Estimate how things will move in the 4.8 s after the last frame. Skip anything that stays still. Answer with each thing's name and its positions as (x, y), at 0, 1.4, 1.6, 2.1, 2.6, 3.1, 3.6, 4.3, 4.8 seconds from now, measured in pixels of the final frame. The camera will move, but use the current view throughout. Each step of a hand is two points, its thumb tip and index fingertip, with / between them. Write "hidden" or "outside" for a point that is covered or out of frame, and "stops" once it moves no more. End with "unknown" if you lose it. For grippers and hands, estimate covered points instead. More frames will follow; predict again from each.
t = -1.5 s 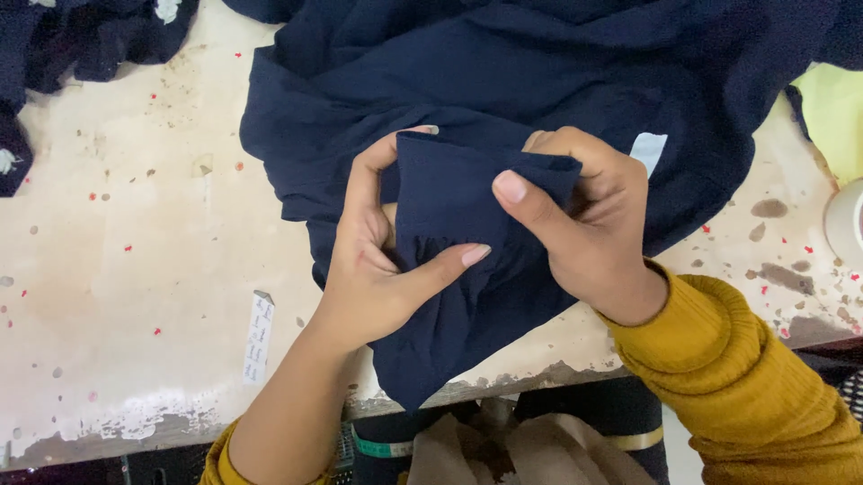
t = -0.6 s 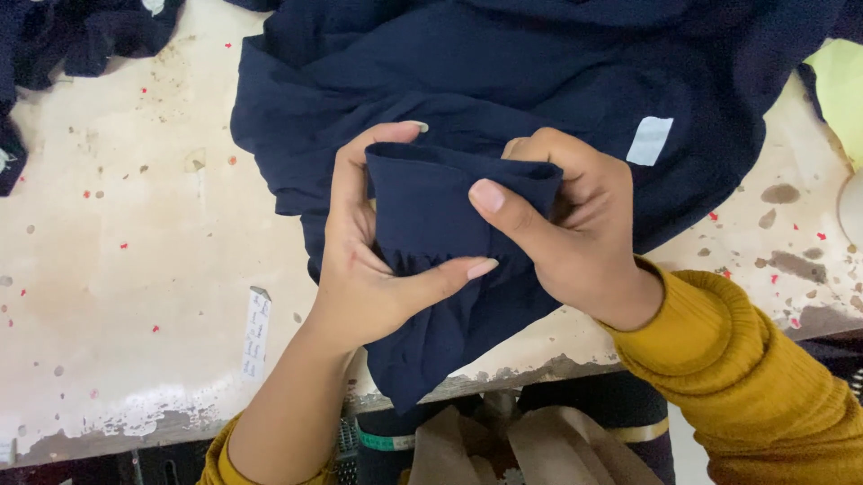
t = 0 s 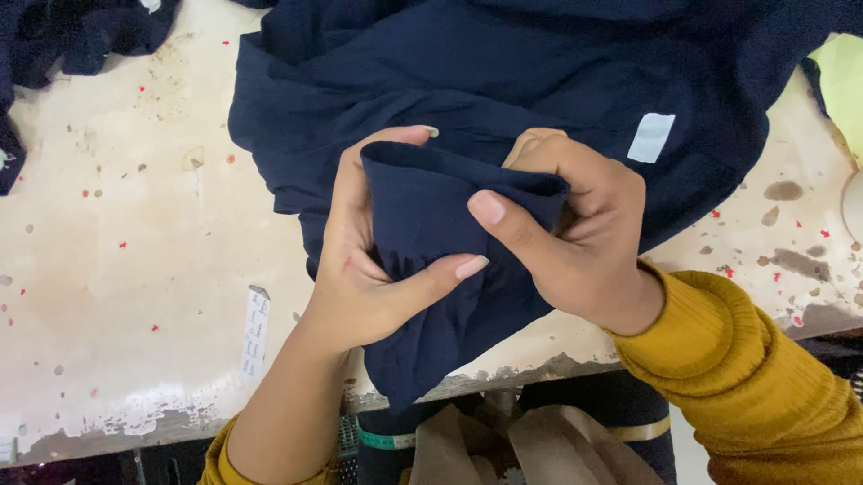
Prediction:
navy blue long-sleeved garment: (519, 115) (486, 124) (485, 126) (484, 126) (480, 127) (477, 127) (482, 123) (478, 127) (471, 131)
left hand: (476, 260)/(419, 138) (403, 205)/(331, 141) (411, 207)/(334, 148) (410, 206)/(335, 150) (412, 209)/(350, 145) (411, 202)/(321, 151) (424, 206)/(353, 168) (402, 202)/(326, 154) (421, 218)/(347, 167)
right hand: (477, 195)/(512, 210) (449, 202)/(454, 215) (446, 215)/(456, 202) (438, 218)/(459, 200) (467, 202)/(464, 203) (441, 205)/(455, 202) (462, 193)/(465, 193) (471, 220)/(486, 192) (489, 200)/(490, 200)

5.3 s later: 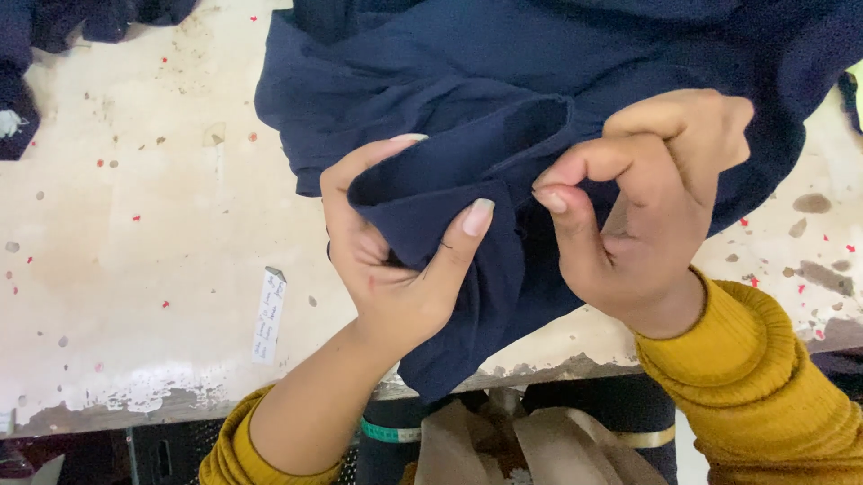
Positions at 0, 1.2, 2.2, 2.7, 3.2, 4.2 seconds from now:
left hand: (479, 208)/(402, 147) (454, 204)/(413, 152) (450, 191)/(407, 152) (442, 196)/(400, 183) (464, 200)/(425, 183) (461, 197)/(419, 194)
right hand: (563, 180)/(555, 182) (492, 244)/(504, 256) (493, 204)/(541, 170) (509, 178)/(508, 187) (499, 182)/(516, 182) (497, 224)/(538, 188)

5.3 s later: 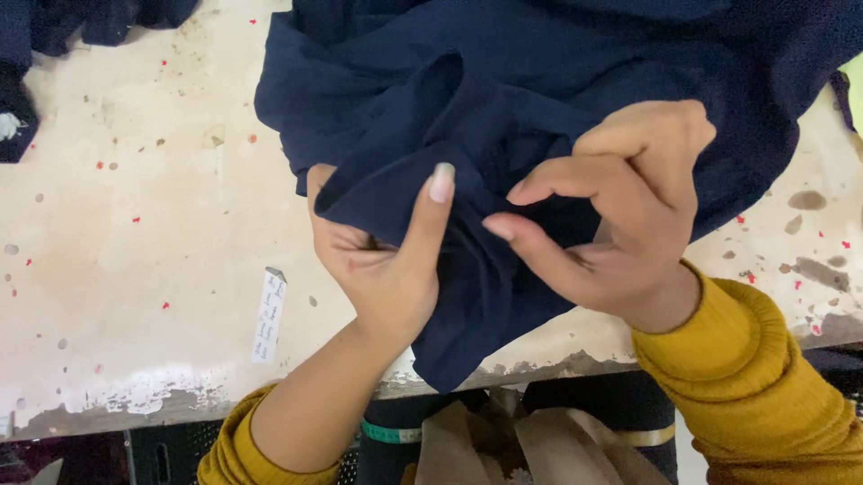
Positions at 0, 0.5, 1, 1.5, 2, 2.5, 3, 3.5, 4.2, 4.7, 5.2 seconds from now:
navy blue long-sleeved garment: (533, 115) (529, 112) (523, 117) (529, 110) (525, 117) (510, 120) (531, 114) (539, 112) (543, 48) (558, 45) (564, 103)
left hand: (442, 179)/(392, 185) (481, 202)/(413, 230) (468, 197)/(408, 223) (471, 197)/(409, 224) (477, 200)/(413, 222) (407, 141)/(346, 125) (451, 187)/(395, 202) (493, 217)/(419, 166) (441, 269)/(264, 163) (441, 233)/(306, 120) (502, 193)/(513, 154)
right hand: (490, 217)/(524, 190) (582, 142)/(582, 145) (507, 190)/(530, 173) (584, 156)/(561, 178) (542, 186)/(529, 203) (703, 238)/(672, 247) (537, 179)/(531, 191) (511, 193)/(524, 181) (385, 191)/(397, 202) (396, 151)/(414, 156) (656, 117)/(642, 90)

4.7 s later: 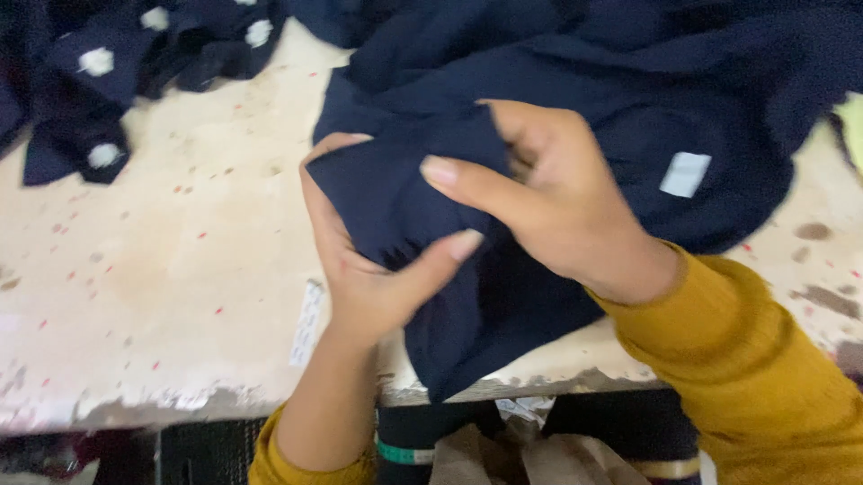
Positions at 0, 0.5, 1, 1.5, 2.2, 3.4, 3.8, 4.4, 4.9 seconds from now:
navy blue long-sleeved garment: (553, 94) (570, 139) (553, 150) (552, 151) (548, 152) (542, 155) (540, 157) (544, 154) (556, 154)
pale yellow cloth piece: (851, 132) (851, 132) (851, 132) (851, 132) outside outside stops
left hand: (465, 235)/(367, 147) (518, 214)/(527, 181) (514, 214)/(529, 186) (517, 213)/(532, 186) (513, 215)/(528, 186) (513, 218)/(527, 190) (513, 219)/(528, 189) (515, 217)/(530, 187) (513, 216)/(524, 180)
right hand: (432, 171)/(445, 175) (647, 150)/(637, 129) outside (828, 183)/outside outside outside outside outside (629, 222)/(633, 199)

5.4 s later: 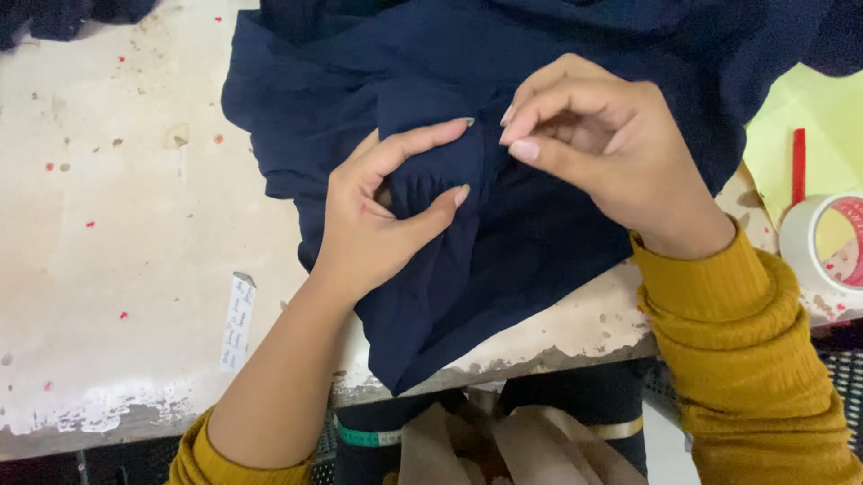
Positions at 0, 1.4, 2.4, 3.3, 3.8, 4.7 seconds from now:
navy blue long-sleeved garment: (485, 108) (494, 108) (492, 105) (488, 108) (450, 140) (339, 170)
left hand: (463, 186)/(459, 127) (467, 179)/(454, 143) (400, 181)/(404, 202) (388, 198)/(376, 225) (93, 345)/(68, 324) (116, 360)/(92, 322)
right hand: (507, 146)/(506, 137) (487, 156)/(469, 148) (487, 198)/(482, 210) (450, 233)/(473, 252) (780, 73)/(803, 28) (606, 202)/(563, 188)

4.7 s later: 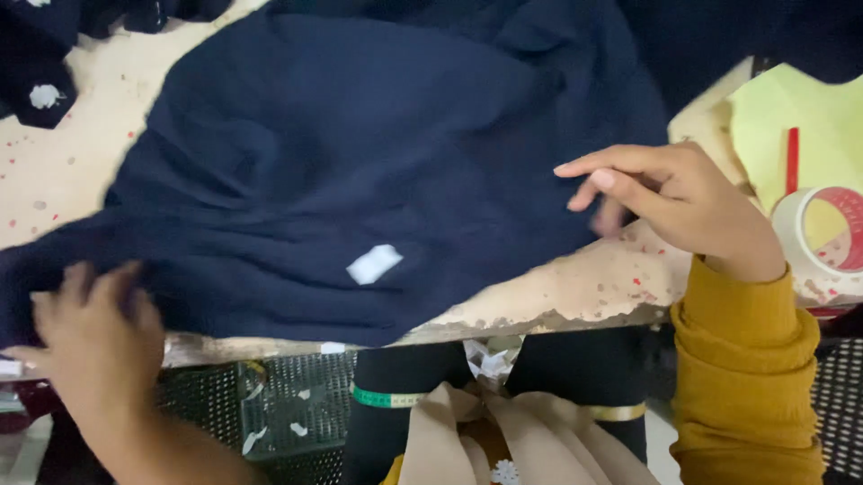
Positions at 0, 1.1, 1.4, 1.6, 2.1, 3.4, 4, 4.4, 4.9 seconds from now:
navy blue long-sleeved garment: (371, 148) (367, 182) (330, 167) (330, 167) (330, 167) (373, 191) (358, 183) (341, 192) (356, 168)
roll of white tape with red core: (825, 232) (825, 232) (825, 232) (839, 211) (824, 125) (770, 123) stops
pale yellow cloth piece: (802, 128) (802, 128) (802, 128) (802, 128) outside (688, 79) stops
left hand: (175, 290)/(160, 256) (244, 295)/(219, 238) (193, 285)/(163, 234) (246, 283)/(219, 233) (246, 283)/(219, 236) (284, 306)/(271, 267) (334, 334)/(331, 299) (205, 329)/(205, 335) (223, 248)/(215, 253)
right hand: (596, 166)/(562, 159) (683, 202)/(671, 201) (741, 220)/(752, 191) (779, 225)/(828, 178) (737, 136)/(777, 74) (844, 230)/outside (583, 217)/(588, 163) (556, 296)/(558, 299) (538, 215)/(549, 219)

